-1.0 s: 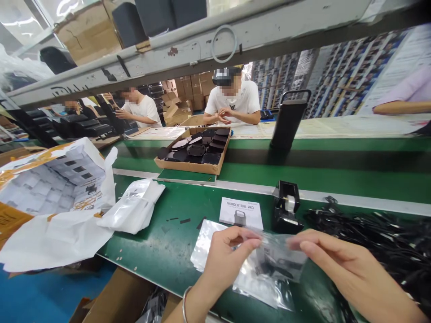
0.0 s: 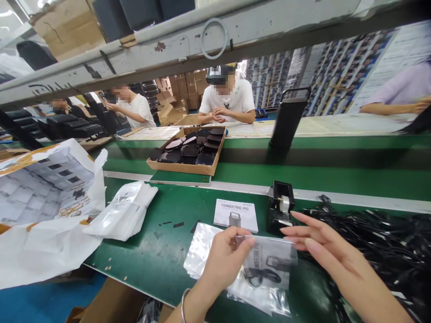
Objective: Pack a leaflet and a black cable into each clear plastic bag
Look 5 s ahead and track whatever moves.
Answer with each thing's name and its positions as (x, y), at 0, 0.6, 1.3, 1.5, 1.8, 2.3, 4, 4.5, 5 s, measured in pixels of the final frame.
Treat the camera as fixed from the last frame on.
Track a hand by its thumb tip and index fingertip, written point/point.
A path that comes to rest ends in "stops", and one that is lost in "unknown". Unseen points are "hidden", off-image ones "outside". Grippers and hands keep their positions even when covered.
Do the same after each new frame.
clear bag packed with leaflet and cable: (265, 262) (261, 261) (242, 246) (241, 244) (250, 251) hidden hidden hidden hidden
clear plastic bag: hidden hidden hidden hidden hidden (229, 266) (230, 265) (234, 262) (238, 261)
left hand: (257, 238)/(254, 240) (256, 246)/(251, 242) (235, 227)/(236, 235) (235, 226)/(235, 232) (243, 233)/(242, 244) unknown
right hand: (298, 239)/(286, 217) (282, 242)/(281, 246) (281, 228)/(280, 237) (279, 240)/(283, 249) (256, 244)/(264, 265) (247, 243)/(242, 238) unknown

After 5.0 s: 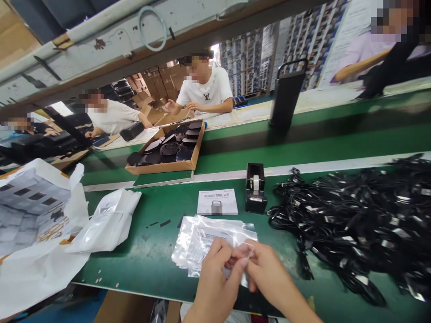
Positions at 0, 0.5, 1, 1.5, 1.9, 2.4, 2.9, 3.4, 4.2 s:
clear plastic bag: (219, 244) (219, 248) (219, 247) (200, 246) (217, 263) (227, 248) (231, 244) (223, 238) (227, 246)
Thunder Trail Pro leaflet: (220, 245) (216, 246) (217, 245) (197, 249) (222, 267) (231, 247) (234, 244) (226, 237) (229, 245)
coiled black cable: hidden (271, 246) (248, 249) (195, 248) (199, 275) (213, 254) (216, 253) (212, 252) (218, 261)
left hand: (240, 258)/(245, 263) (233, 251)/(238, 257) (230, 246)/(233, 252) (176, 213)/(183, 213) (198, 237)/(201, 238) (213, 228)/(216, 228) (223, 218)/(223, 226) (213, 215)/(216, 222) (216, 223)/(218, 233)
right hand: (239, 257)/(238, 263) (280, 240)/(271, 243) (246, 247)/(244, 253) (191, 222)/(198, 233) (230, 239)/(239, 243) (244, 221)/(239, 222) (259, 202)/(257, 195) (249, 201)/(252, 210) (228, 225)/(237, 209)

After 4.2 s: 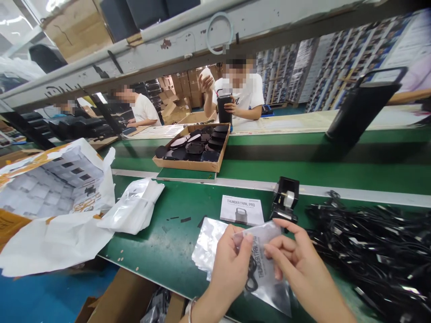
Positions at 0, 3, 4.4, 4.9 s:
coiled black cable: hidden hidden (279, 279) (257, 270)
left hand: (253, 231)/(250, 243) (250, 263)/(257, 267) (257, 256)/(260, 260) (268, 274)/(274, 279)

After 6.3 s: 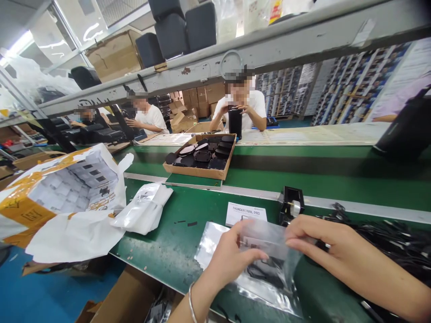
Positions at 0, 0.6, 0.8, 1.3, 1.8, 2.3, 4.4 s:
clear plastic bag: (268, 256) (262, 264) (268, 257) (270, 243) (266, 250) (265, 250) hidden
Thunder Trail Pro leaflet: (264, 258) (259, 265) (265, 256) (266, 248) (266, 249) (266, 249) hidden
coiled black cable: (265, 272) (244, 277) (248, 277) (263, 258) (263, 265) (265, 265) hidden
left hand: (267, 255)/(258, 229) (234, 235)/(234, 221) (258, 275)/(248, 229) (268, 236)/(267, 236) (240, 214)/(245, 213) (254, 227)/(254, 233) (257, 278)/(257, 267)
right hand: (287, 239)/(290, 248) (293, 256)/(301, 271) (294, 251)/(298, 262) (296, 245)/(292, 214) (292, 244)/(279, 247) (299, 217)/(301, 226) (263, 262)/(269, 276)

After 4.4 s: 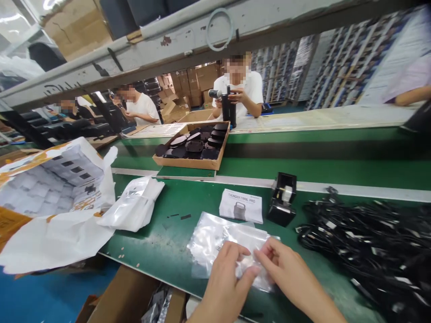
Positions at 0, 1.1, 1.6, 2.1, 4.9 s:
clear plastic bag: (232, 249) (246, 255) (246, 255) (246, 255) (242, 248)
Thunder Trail Pro leaflet: (241, 206) (241, 206) (241, 206) (240, 207) (291, 282)
black tape dispenser: (283, 198) (287, 199) (301, 205) (307, 201) (307, 201)
left hand: (251, 268)/(252, 257) (231, 226)/(230, 220) unknown
right hand: (258, 250)/(264, 264) (274, 211)/(286, 200) (303, 223)/(312, 224) (259, 224)/(246, 203) (310, 285)/(311, 298)

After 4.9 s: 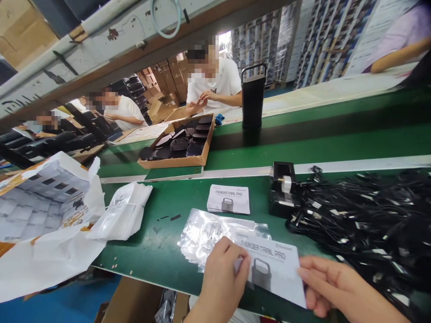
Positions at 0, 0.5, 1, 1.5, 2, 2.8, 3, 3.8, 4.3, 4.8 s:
clear plastic bag: (229, 240) (231, 243) (232, 245) (228, 243) (208, 231) (210, 226) (221, 221) (253, 240) (257, 249) (255, 255)
Thunder Trail Pro leaflet: (271, 269) (225, 241) (225, 244) (225, 245) (201, 234) (210, 227) (224, 225) (251, 248) (258, 258) (255, 260)
coiled black cable: hidden hidden (291, 248) (255, 245) (200, 245) (197, 238) (220, 240) (240, 252) (240, 260) (243, 267)
left hand: (244, 257)/(250, 260) (244, 252)/(251, 258) (243, 251)/(249, 256) (247, 247)/(250, 253) (189, 211)/(189, 202) (196, 204)/(196, 207) (203, 208)/(203, 209) (230, 215)/(238, 220) (229, 217)/(238, 220) (232, 226)/(238, 228)
right hand: (289, 268)/(292, 279) (309, 247)/(290, 228) (316, 250)/(306, 242) (258, 247)/(256, 246) (206, 222)/(218, 221) (232, 280)/(217, 259) (238, 230)/(229, 216) (266, 213)/(266, 220) (281, 217)/(268, 209) (271, 230)/(262, 229)

